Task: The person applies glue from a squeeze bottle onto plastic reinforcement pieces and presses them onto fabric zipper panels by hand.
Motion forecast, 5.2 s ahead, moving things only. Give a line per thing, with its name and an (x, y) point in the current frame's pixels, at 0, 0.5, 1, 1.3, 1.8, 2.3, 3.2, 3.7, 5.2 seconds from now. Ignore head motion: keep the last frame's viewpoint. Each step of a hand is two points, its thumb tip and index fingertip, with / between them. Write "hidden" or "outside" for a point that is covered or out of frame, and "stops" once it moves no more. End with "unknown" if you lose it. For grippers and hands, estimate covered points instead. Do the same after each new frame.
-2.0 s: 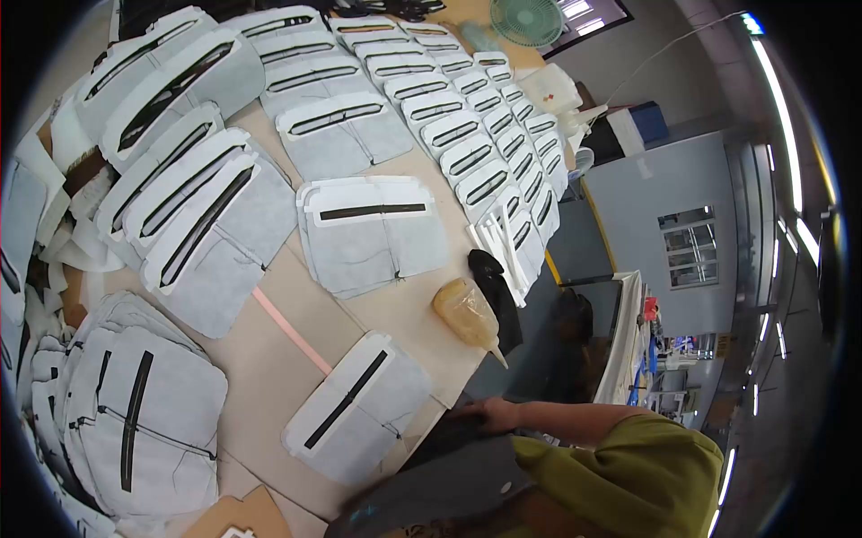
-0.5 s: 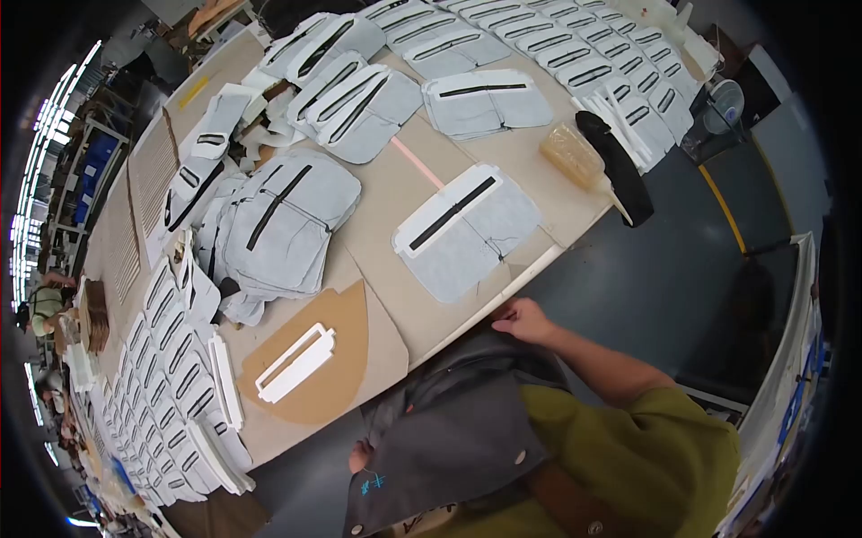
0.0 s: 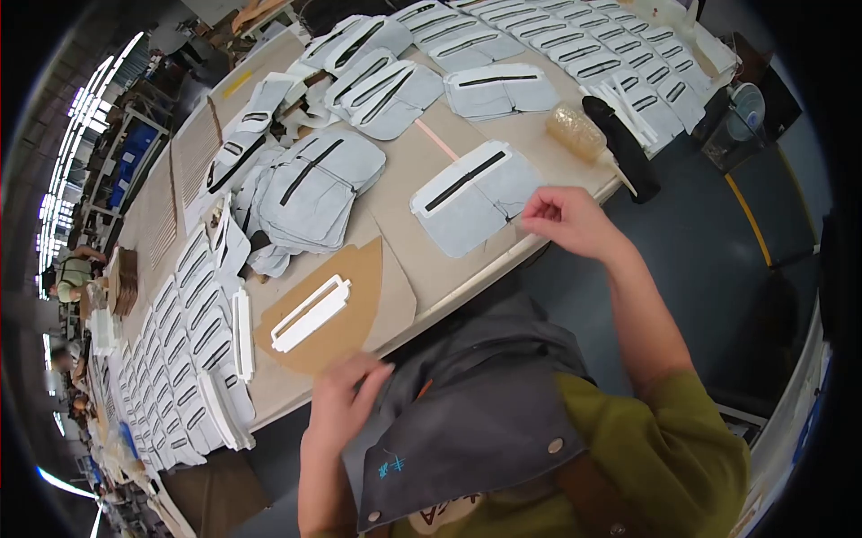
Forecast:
grey zipper panel with white reinforcement: (475, 199) (484, 193) (483, 203) (487, 198) (491, 193) (489, 196) (477, 226) (482, 226) hidden
left hand: (388, 374)/(385, 375) (462, 217)/(453, 187) (476, 208)/(460, 178) (477, 211)/(458, 180) (475, 207)/(456, 177) (475, 205)/(463, 175) (444, 208)/(439, 193) (470, 230)/(461, 193) (462, 346)/(460, 335)
right hand: (524, 225)/(528, 224) (495, 156)/(495, 149) (466, 165)/(468, 157) (478, 157)/(477, 143) (486, 158)/(491, 148) (484, 153)/(487, 145) (496, 181)/(495, 174) (490, 176)/(495, 170) (476, 348)/(477, 347)

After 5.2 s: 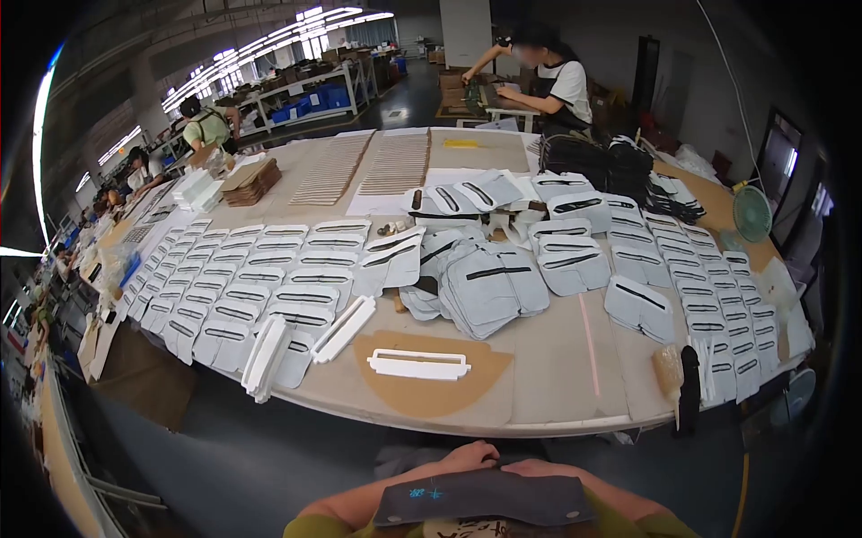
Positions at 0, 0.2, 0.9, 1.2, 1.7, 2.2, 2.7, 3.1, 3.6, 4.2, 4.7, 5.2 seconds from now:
purple eyeglasses: hidden hidden hidden hidden hidden hidden (559, 422) (550, 384) (547, 451) (517, 418) (521, 413) (489, 379)
left hand: (493, 465)/(494, 457) (488, 465)/(488, 449) (488, 469)/(487, 455) (489, 467)/(486, 452) (494, 462)/(490, 439) (496, 445)/(498, 457) (490, 452)/(495, 460) (479, 413)/(494, 398) (522, 437)/(535, 425) (490, 421)/(495, 412) (487, 419)/(497, 421) (379, 431)/(374, 421)
right hand: (501, 472)/(496, 473) (485, 470)/(486, 474) (489, 476)/(491, 474) (492, 471)/(491, 470) (499, 480)/(491, 479) (481, 486)/(473, 476) (555, 420)/(538, 401) (561, 334)/(522, 342) (503, 425)/(507, 444) (524, 429)/(509, 413) (521, 400)/(522, 396) (606, 398)/(601, 386)

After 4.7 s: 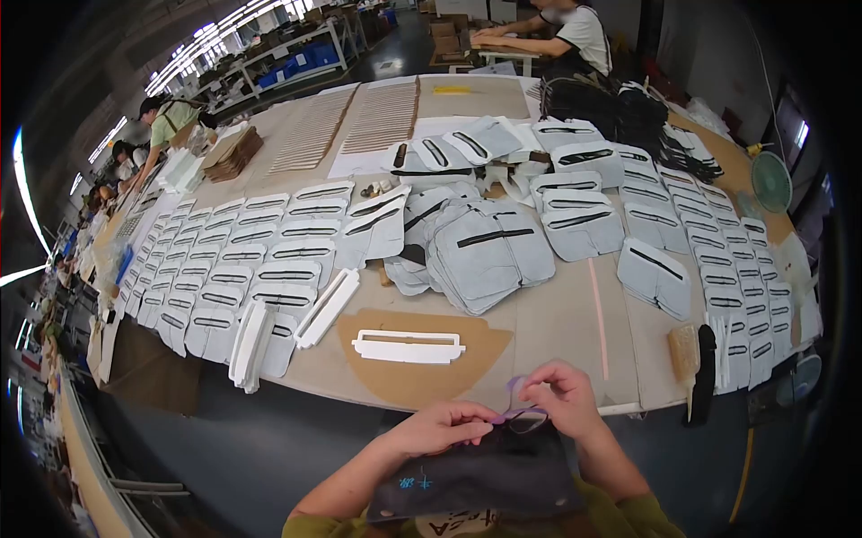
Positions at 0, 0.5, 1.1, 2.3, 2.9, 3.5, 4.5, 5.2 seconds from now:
purple eyeglasses: (520, 409) (454, 445) (467, 496) hidden hidden hidden hidden hidden
plain grey zipper panel: (497, 253) (497, 253) (497, 253) (497, 253) (497, 253) (494, 252) (511, 260) (591, 353)
left hand: (482, 415)/(494, 414) (322, 492)/(314, 483) outside outside outside (514, 296)/(527, 260) (513, 250)/(507, 249) (567, 390)/(576, 381)
right hand: (520, 395)/(522, 390) (610, 478)/(608, 455) outside outside outside (596, 341)/(599, 331) (604, 352)/(604, 344) (625, 344)/(623, 326)

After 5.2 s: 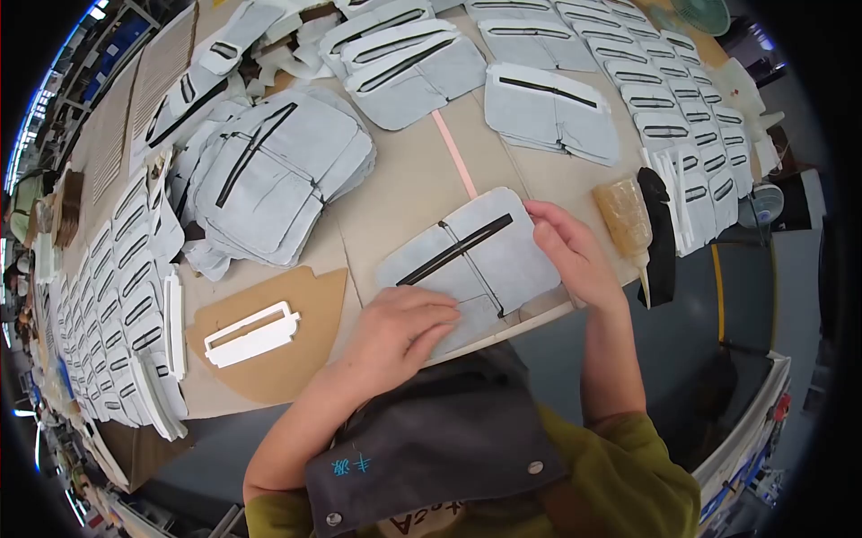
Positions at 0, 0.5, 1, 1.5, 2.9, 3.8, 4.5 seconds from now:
plain grey zipper panel: (469, 266) (505, 251) (506, 245) (500, 243) (510, 251) (511, 252) (517, 255)
left hand: (447, 334)/(456, 317) (481, 296)/(483, 251) (489, 294)/(490, 242) (492, 297)/(492, 245) (486, 286)/(494, 239) (488, 287)/(500, 245) (500, 303)/(522, 287)
right hand: (523, 238)/(514, 204) (554, 240)/(557, 192) (551, 223)/(546, 187) (499, 221)/(489, 206) (517, 272)/(517, 236) (510, 275)/(509, 218) (527, 297)/(521, 241)

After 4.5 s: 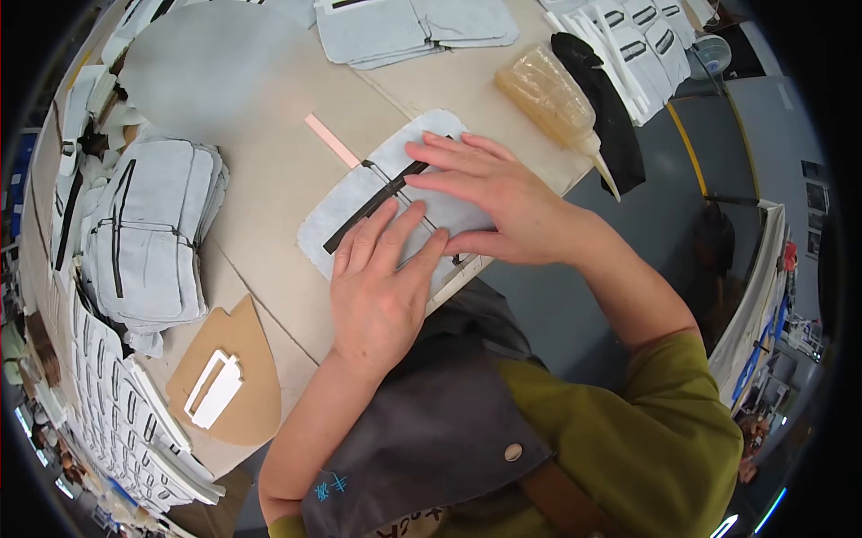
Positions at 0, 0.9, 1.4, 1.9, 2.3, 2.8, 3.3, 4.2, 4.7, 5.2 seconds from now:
plain grey zipper panel: (403, 208) (405, 207) (395, 214) (375, 238) (379, 237) (384, 255) (346, 229) stops
glue squeeze bottle: (548, 100) (548, 100) (548, 100) (548, 100) (548, 100) (548, 100) (535, 90) (103, 411) (92, 393) (82, 407)
left hand: (423, 262)/(440, 235) (402, 245)/(376, 189) (353, 286)/(335, 240) (355, 291)/(329, 251) (362, 281)/(329, 252) (360, 290)/(333, 258) (326, 338)/(316, 331) (236, 436)/(209, 430) stops
right hand: (454, 241)/(415, 181) (433, 173)/(424, 153) (438, 166)/(426, 151) (406, 215)/(366, 178) (379, 219)/(359, 208) (550, 95)/(560, 47) (525, 106)/(529, 73) (108, 420)/(98, 385) (88, 399)/(84, 366) (83, 414)/(78, 383)

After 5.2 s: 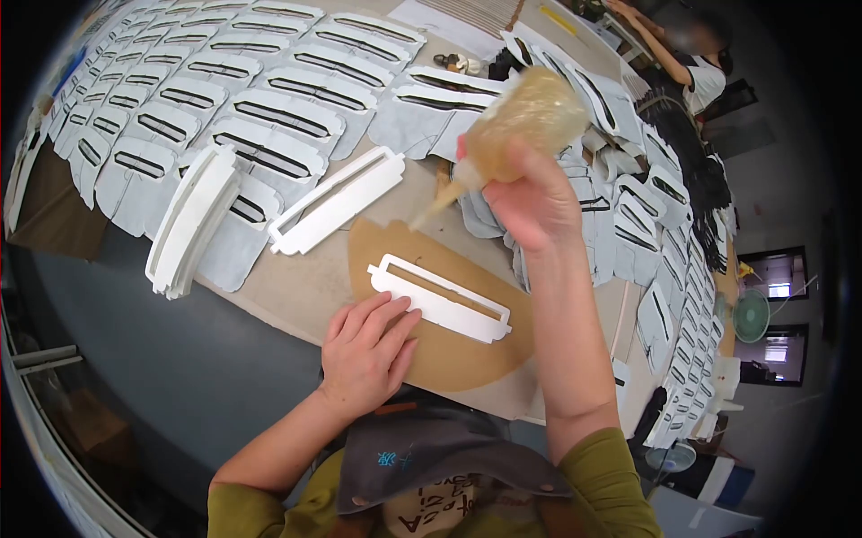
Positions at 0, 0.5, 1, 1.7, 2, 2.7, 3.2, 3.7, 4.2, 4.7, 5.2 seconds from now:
glue squeeze bottle: (521, 132) (424, 140) (431, 144) (405, 150) (407, 148) (428, 169) (467, 201) (489, 236) (639, 218) (473, 227) (477, 200)
right hand: (527, 137)/(494, 107) (394, 161)/(407, 135) (402, 161)/(419, 135) (383, 176)/(409, 137) (383, 177)/(406, 140) (412, 191)/(424, 157) (455, 223)/(457, 179) (486, 277)/(480, 215) (641, 243)/(623, 172) (421, 265)/(441, 196) (426, 241)/(452, 175)

